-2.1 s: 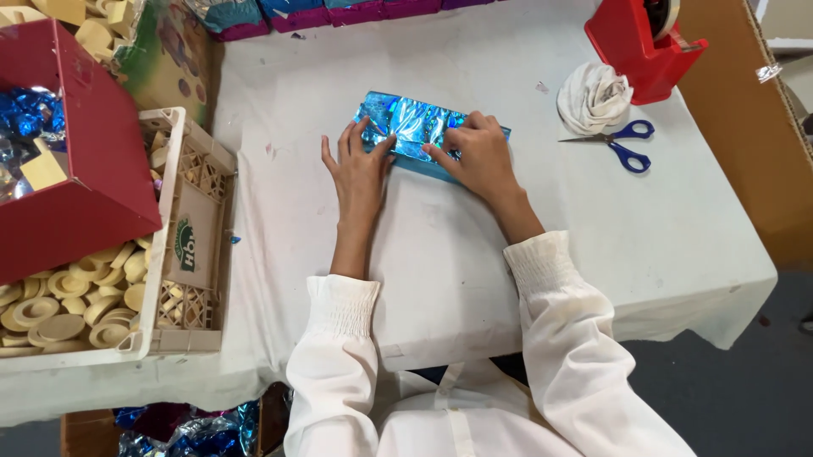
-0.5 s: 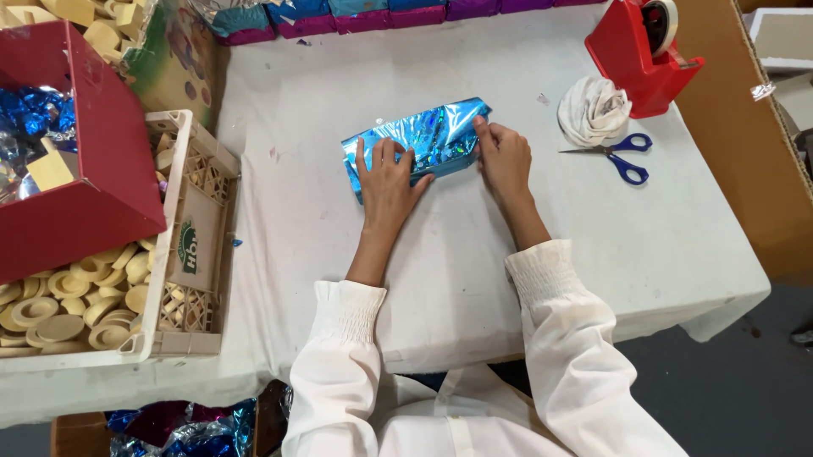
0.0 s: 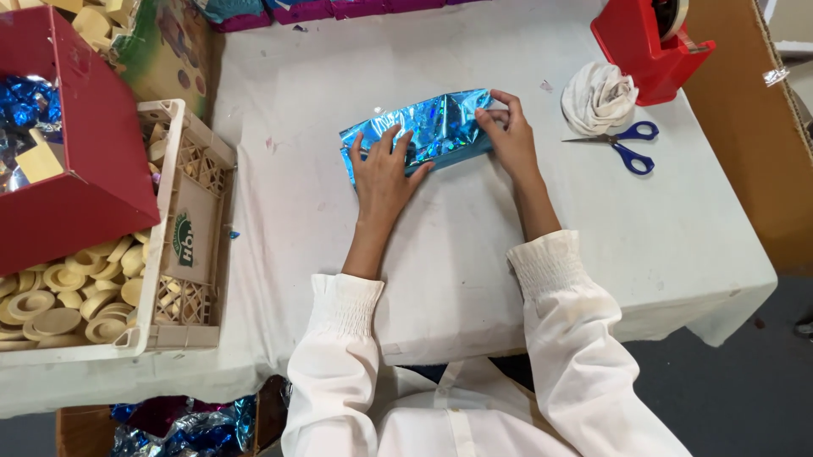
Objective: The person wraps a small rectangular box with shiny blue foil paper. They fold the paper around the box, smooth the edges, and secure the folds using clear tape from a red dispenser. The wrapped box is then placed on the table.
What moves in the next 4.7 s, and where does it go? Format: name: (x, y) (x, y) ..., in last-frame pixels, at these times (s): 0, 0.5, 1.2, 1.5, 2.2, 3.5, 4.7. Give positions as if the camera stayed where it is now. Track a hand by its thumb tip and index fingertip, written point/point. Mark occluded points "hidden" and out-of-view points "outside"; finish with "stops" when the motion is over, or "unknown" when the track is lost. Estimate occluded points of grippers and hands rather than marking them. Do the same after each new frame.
left hand: (429, 165)/(407, 134) (429, 164)/(409, 139) (423, 164)/(411, 139) (425, 164)/(412, 138) (425, 162)/(411, 139) (461, 144)/(451, 124) (462, 145)/(453, 128)
right hand: (480, 106)/(495, 90) (474, 117)/(496, 95) (474, 123)/(494, 90) (460, 115)/(481, 86) (471, 131)/(456, 125) (721, 2)/outside (709, 13)/(711, 20)

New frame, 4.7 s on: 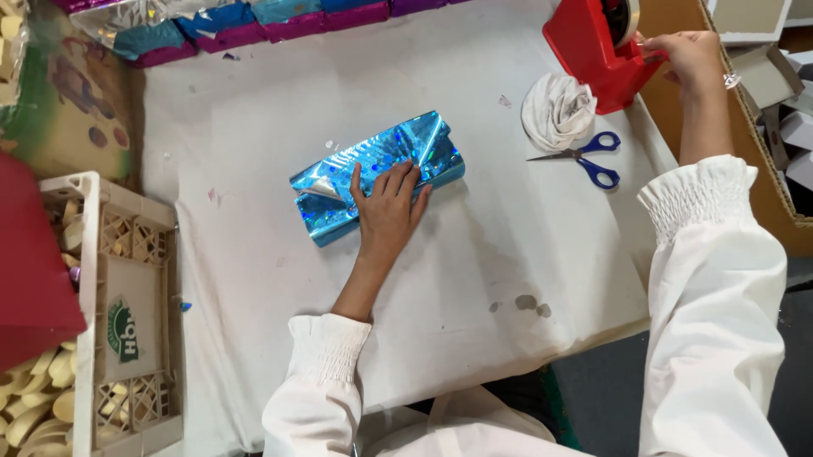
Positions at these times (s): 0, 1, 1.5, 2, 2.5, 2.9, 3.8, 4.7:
box wrapped in shiny blue foil: (377, 175) (366, 181) (366, 180) (367, 183) (362, 182) (359, 185) (361, 180) (368, 177)
piece of clear tape: hidden (646, 75) (627, 107) (594, 116) (419, 145) (401, 149) (427, 149) (440, 146)
left hand: (427, 189)/(416, 171) (422, 190)/(410, 172) (419, 191)/(409, 172) (418, 190)/(407, 172) (403, 188)/(392, 164) (405, 189)/(397, 164) (410, 184)/(396, 159) (410, 141)/(427, 112)
right hand: (649, 40)/(652, 46) (652, 72)/(676, 61) (631, 90)/(648, 90) (606, 106)/(623, 101) (413, 150)/(425, 136) (406, 156)/(415, 144) (423, 146)/(435, 139) (441, 140)/(453, 134)

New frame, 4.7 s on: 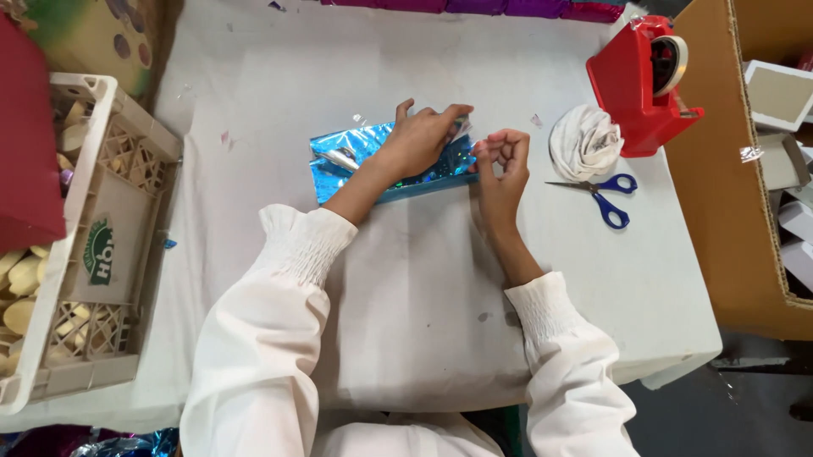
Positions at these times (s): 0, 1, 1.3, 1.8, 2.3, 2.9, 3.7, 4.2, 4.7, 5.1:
box wrapped in shiny blue foil: (394, 161) (388, 166) (390, 167) (388, 170) (389, 168) (388, 168) (400, 159) (408, 180) (442, 110) (435, 115)
piece of clear tape: (476, 149) (453, 156) (453, 153) (451, 152) (453, 154) (455, 155) hidden hidden hidden hidden
left hand: (443, 135)/(468, 110) (457, 163)/(465, 114) (460, 160)/(464, 118) (457, 161)/(465, 124) (463, 150)/(464, 126) (467, 118)/(462, 131) (397, 124)/(386, 112) (392, 152)/(370, 146) (423, 115)/(397, 77) (404, 129)/(385, 80)
right hand: (479, 143)/(492, 140) (447, 161)/(462, 157) (446, 161)/(462, 157) (445, 163)/(457, 158) (451, 163)/(467, 165) (468, 167)/(452, 159) (457, 185)/(460, 183) (454, 177)/(453, 175) (484, 129)/(484, 119) (491, 143)/(482, 121)

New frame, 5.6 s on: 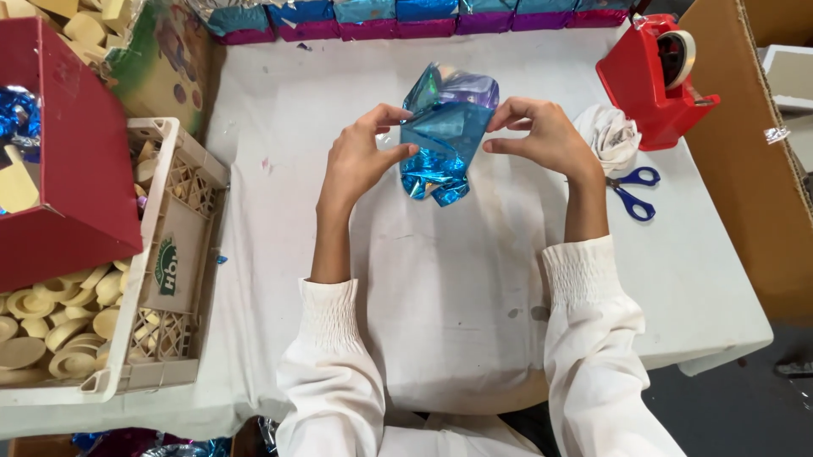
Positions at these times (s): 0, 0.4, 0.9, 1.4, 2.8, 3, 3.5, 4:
box wrapped in shiny blue foil: (443, 137) (442, 140) (437, 143) (436, 146) (434, 145) stops
left hand: (416, 153)/(406, 117) (417, 151)/(413, 120) (422, 139)/(414, 130) (427, 142)/(417, 135) (432, 127)/(422, 126) (428, 122)/(419, 123) (430, 127)/(424, 119) (432, 126)/(397, 85)
right hand: (487, 146)/(492, 131) (473, 151)/(493, 124) (476, 147)/(477, 119) (466, 154)/(473, 131) (458, 135)/(466, 121) (460, 131)/(463, 122) (458, 134)/(462, 122) (451, 135)/(457, 121)

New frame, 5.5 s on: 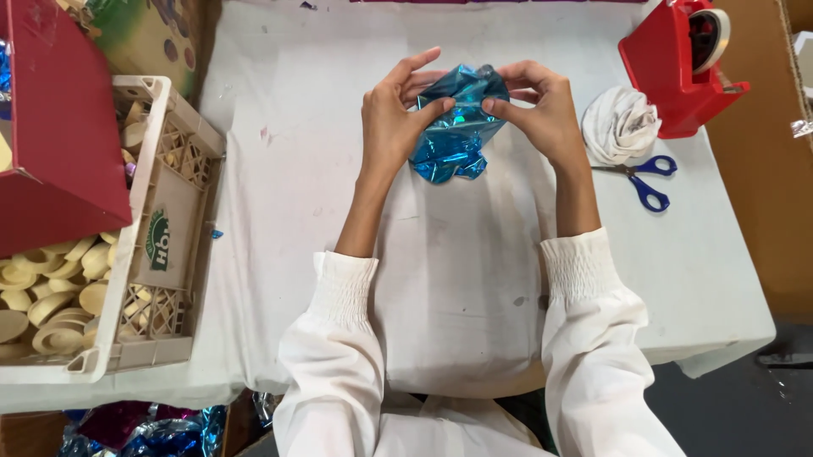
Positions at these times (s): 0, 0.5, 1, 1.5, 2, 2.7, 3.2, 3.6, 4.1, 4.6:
left hand: (452, 104)/(438, 52) (437, 105)/(440, 88) (459, 127)/(453, 88) (448, 112)/(453, 94) (443, 110)/(452, 91) (449, 109)/(455, 91) (453, 94)/(443, 80) (458, 107)/(422, 59) (457, 113)/(422, 63) (467, 116)/(438, 58)
right hand: (484, 104)/(494, 76) (491, 106)/(491, 89) (495, 105)/(492, 89) (484, 110)/(488, 75) (483, 115)/(484, 87) (486, 102)/(491, 99) (485, 100)/(493, 102) (486, 100)/(493, 102) (492, 95)/(500, 62) (474, 116)/(479, 75)

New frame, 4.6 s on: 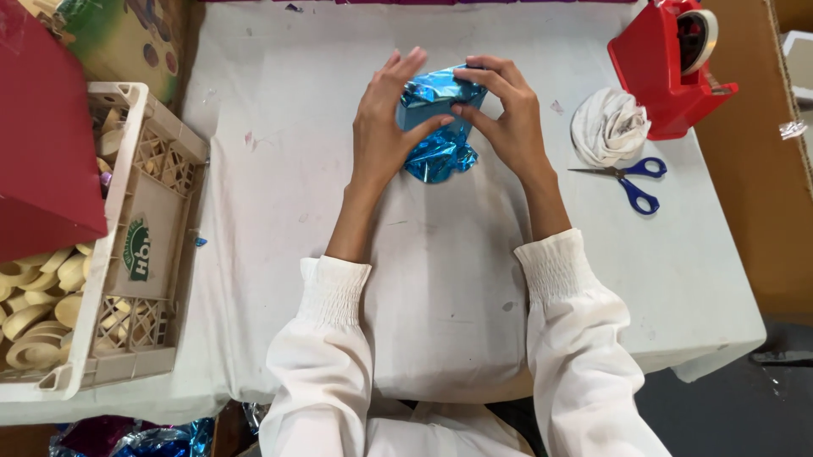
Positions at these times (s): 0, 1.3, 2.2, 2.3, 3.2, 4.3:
left hand: (447, 111)/(416, 52) (422, 103)/(431, 94) (425, 108)/(435, 96) (425, 112)/(436, 94) (425, 91)/(397, 58) (429, 118)/(396, 64)
right hand: (454, 110)/(458, 69) (481, 83)/(485, 53) (466, 105)/(461, 95) (467, 104)/(464, 96) (459, 95)/(465, 93) (452, 107)/(461, 62)

